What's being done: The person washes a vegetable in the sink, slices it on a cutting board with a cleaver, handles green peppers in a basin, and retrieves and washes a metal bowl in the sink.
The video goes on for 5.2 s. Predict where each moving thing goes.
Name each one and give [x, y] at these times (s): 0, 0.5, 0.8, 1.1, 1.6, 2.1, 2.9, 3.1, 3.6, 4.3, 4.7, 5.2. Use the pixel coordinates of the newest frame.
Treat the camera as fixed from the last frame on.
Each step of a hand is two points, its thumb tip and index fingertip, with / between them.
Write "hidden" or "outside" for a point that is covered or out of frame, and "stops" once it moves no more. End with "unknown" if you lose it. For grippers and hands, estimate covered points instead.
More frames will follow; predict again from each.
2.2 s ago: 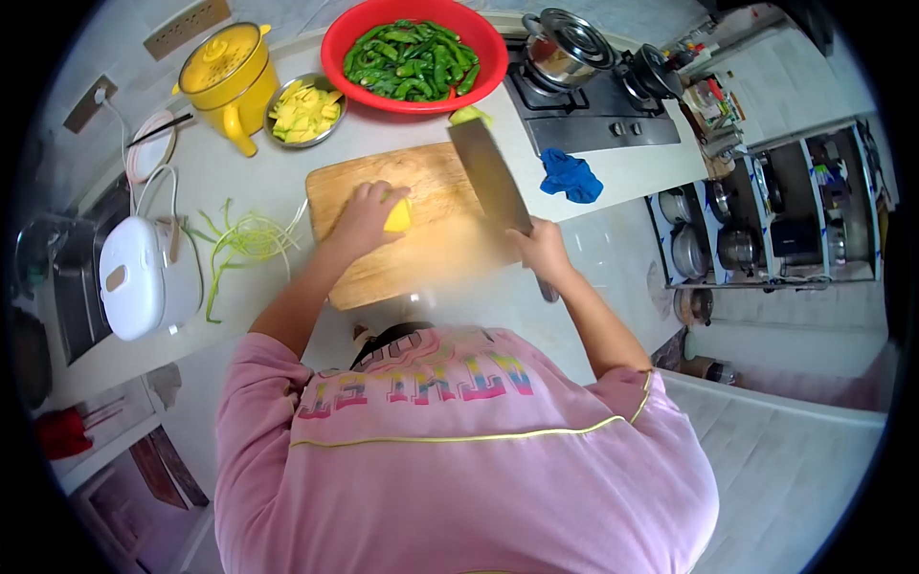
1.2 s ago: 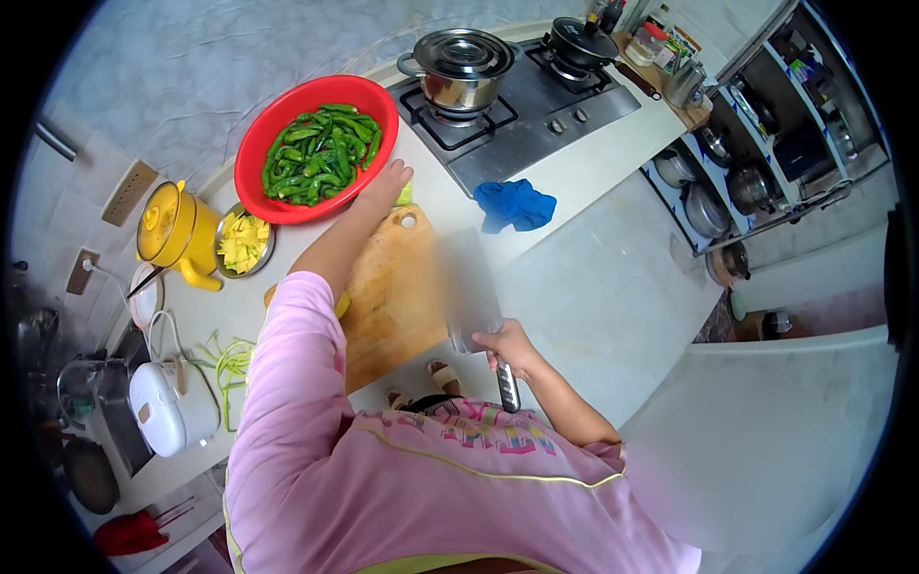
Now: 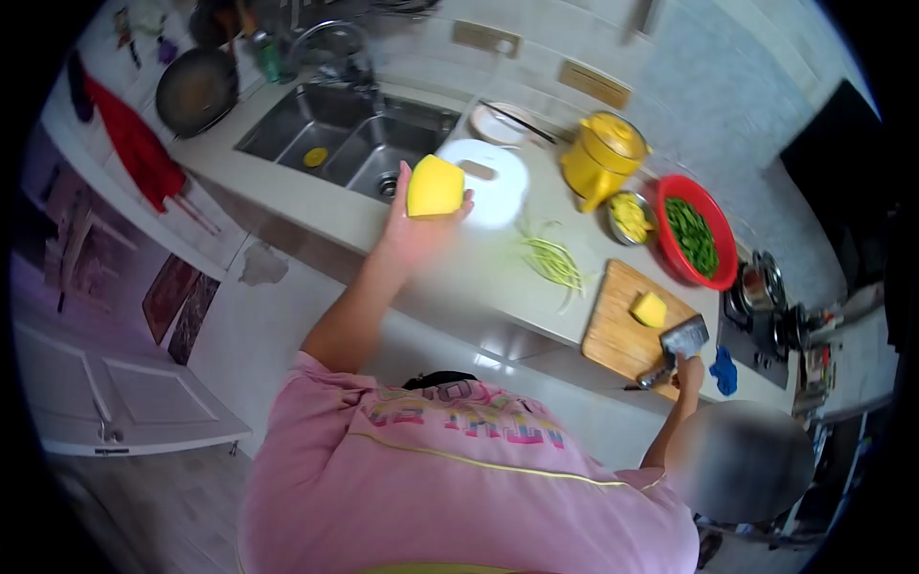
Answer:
green-skinned squash piece: [435, 188] [249, 177] [258, 126] [281, 102] [292, 88] [297, 93] [295, 107] [300, 139] [303, 112] [652, 304] [676, 320] [646, 304]
left hand: [400, 163]/[455, 171] [237, 171]/[261, 166] [249, 123]/[270, 122] [274, 100]/[292, 104] [290, 88]/[305, 86] [294, 91]/[311, 93] [300, 120]/[301, 94] [306, 142]/[311, 116] [309, 119]/[303, 94] [645, 317]/[659, 287] [660, 331]/[672, 308] [632, 317]/[632, 286]
right hand: [679, 347]/[683, 365] [360, 186]/[362, 186] [335, 103]/[350, 97] [348, 78]/[363, 78] [347, 83]/[367, 86] [356, 91]/[365, 85] [309, 243]/[332, 233] [289, 287]/[312, 282] [363, 397]/[389, 395] [541, 491]/[555, 489] [655, 432]/[667, 431] [649, 321]/[659, 291]

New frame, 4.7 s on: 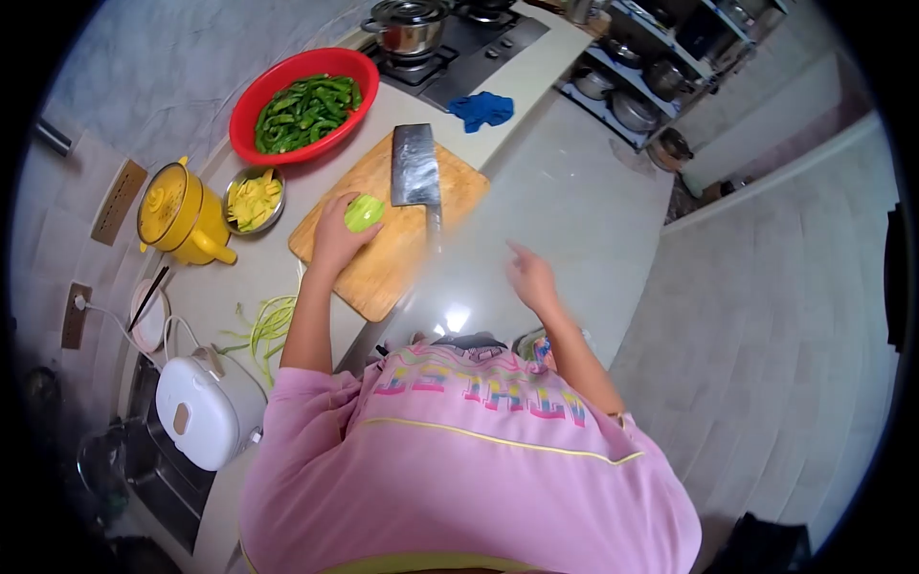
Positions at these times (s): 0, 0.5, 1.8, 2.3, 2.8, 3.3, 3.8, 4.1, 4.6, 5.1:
steel cleaver: [418, 174] [418, 174] [423, 169] [398, 195] [355, 210] [360, 233] [353, 231] [342, 250] [345, 248] [352, 240]
green-skinned squash piece: [363, 214] [329, 257] [364, 244] [379, 242] [365, 242] [363, 244] stops
yellow squash wedge: [354, 211] [349, 209] [372, 169] stops
left hand: [375, 226]/[355, 197] [348, 258]/[313, 248] [378, 261]/[349, 243] [383, 246]/[371, 233] [385, 253]/[373, 238] [384, 251]/[372, 236] [383, 249]/[373, 238] stops
right hand: [500, 264]/[508, 242] [368, 216]/[337, 193] [447, 195]/[448, 165] [452, 200]/[447, 191] [403, 200]/[407, 196] [404, 203]/[396, 201] [396, 206]/[399, 200] [386, 222]/[378, 219] [392, 221]/[386, 217] [398, 215]/[396, 212]

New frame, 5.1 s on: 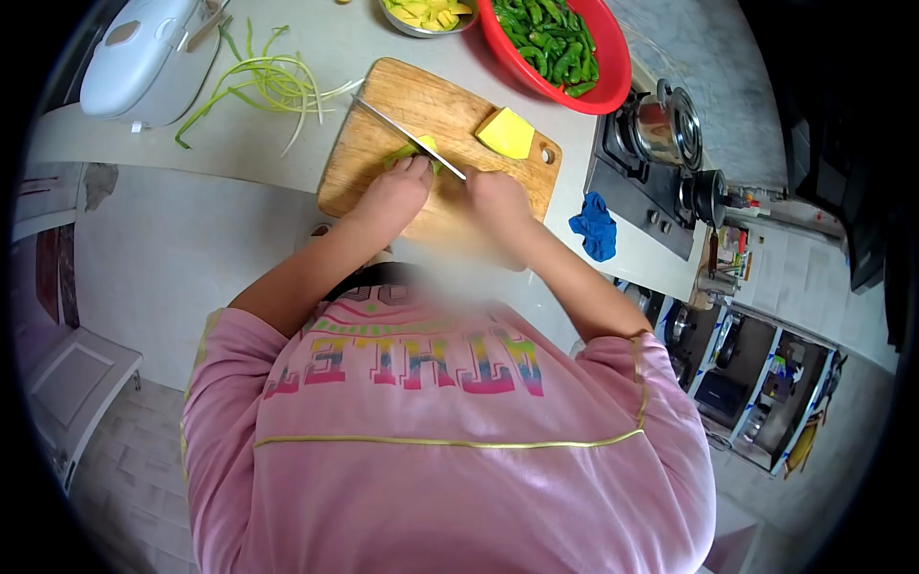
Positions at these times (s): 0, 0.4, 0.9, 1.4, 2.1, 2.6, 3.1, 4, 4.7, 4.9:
steel cleaver: [415, 141] [423, 144] [416, 136] [408, 125] [417, 137] [400, 128] [394, 132] [414, 144] [408, 147] [396, 136]
right hand: [466, 192]/[468, 186] [472, 200]/[478, 196] [464, 198]/[466, 188] [446, 181]/[454, 179] [462, 197]/[465, 194] [445, 184]/[448, 180] [436, 189]/[441, 182] [463, 207]/[462, 199] [461, 208]/[459, 203] [445, 197]/[445, 194]

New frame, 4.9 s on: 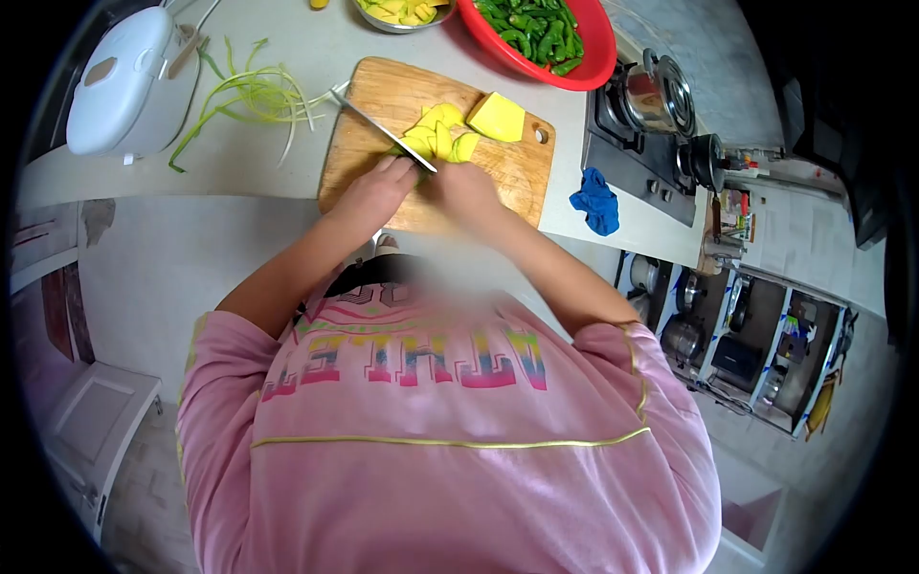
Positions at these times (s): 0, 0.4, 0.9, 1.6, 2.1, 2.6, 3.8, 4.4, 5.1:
steel cleaver: [388, 133] [399, 140] [394, 124] [400, 140] [369, 127] [424, 126] [382, 138] [399, 147] [403, 148]
right hand: [443, 189]/[443, 186] [456, 195]/[458, 190] [439, 185]/[444, 180] [453, 199]/[452, 193] [421, 186]/[424, 179] [460, 191]/[469, 189] [428, 194]/[433, 191] [449, 206]/[452, 205] [445, 205]/[458, 205]

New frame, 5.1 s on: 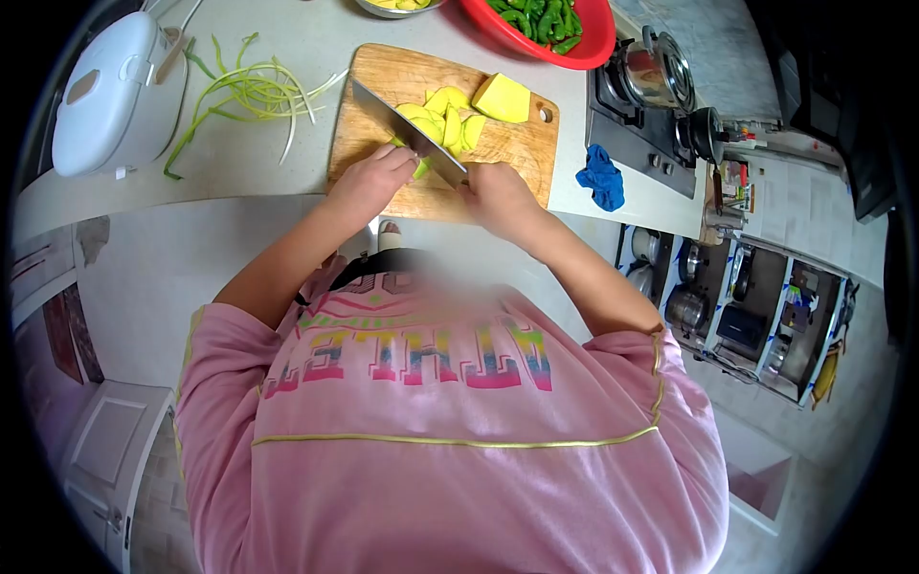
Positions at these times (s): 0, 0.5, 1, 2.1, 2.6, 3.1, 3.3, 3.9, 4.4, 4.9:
steel cleaver: [412, 135] [407, 131] [402, 112] [405, 127] [405, 121] [385, 118] [400, 130] [394, 123] [388, 105] [369, 116]
left hand: [406, 183]/[414, 166] [403, 182]/[412, 167] [399, 180]/[412, 167] [400, 181]/[406, 170] [396, 182]/[405, 173] [393, 181]/[401, 173] [392, 180]/[402, 172] [389, 180]/[401, 170] [386, 181]/[400, 171] [383, 184]/[397, 173]
right hand: [459, 191]/[472, 190] [457, 188]/[464, 182] [443, 174]/[449, 170] [453, 189]/[460, 189] [448, 185]/[457, 184] [428, 176]/[434, 170] [451, 192]/[459, 190] [441, 185]/[451, 187] [423, 166]/[434, 167] [414, 173]/[426, 173]

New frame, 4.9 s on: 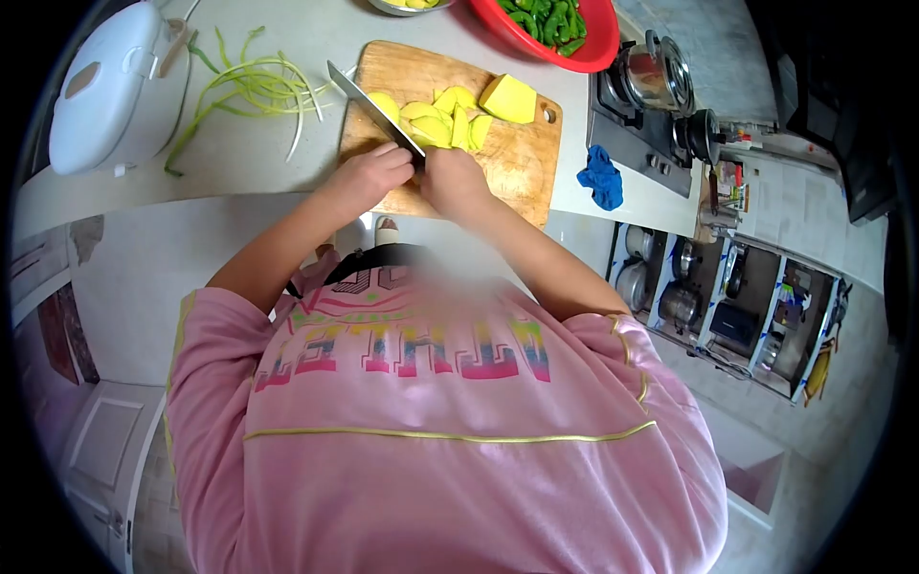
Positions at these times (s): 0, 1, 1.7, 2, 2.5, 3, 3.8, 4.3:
steel cleaver: [379, 115] [414, 113] [405, 107] [406, 128] [404, 111] [397, 128] [405, 126] [407, 109]
right hand: [424, 172]/[435, 173] [453, 179]/[461, 181] [441, 173]/[450, 172] [453, 192]/[462, 192] [437, 179]/[447, 178] [436, 186]/[448, 188] [450, 189]/[460, 194] [438, 175]/[450, 177]

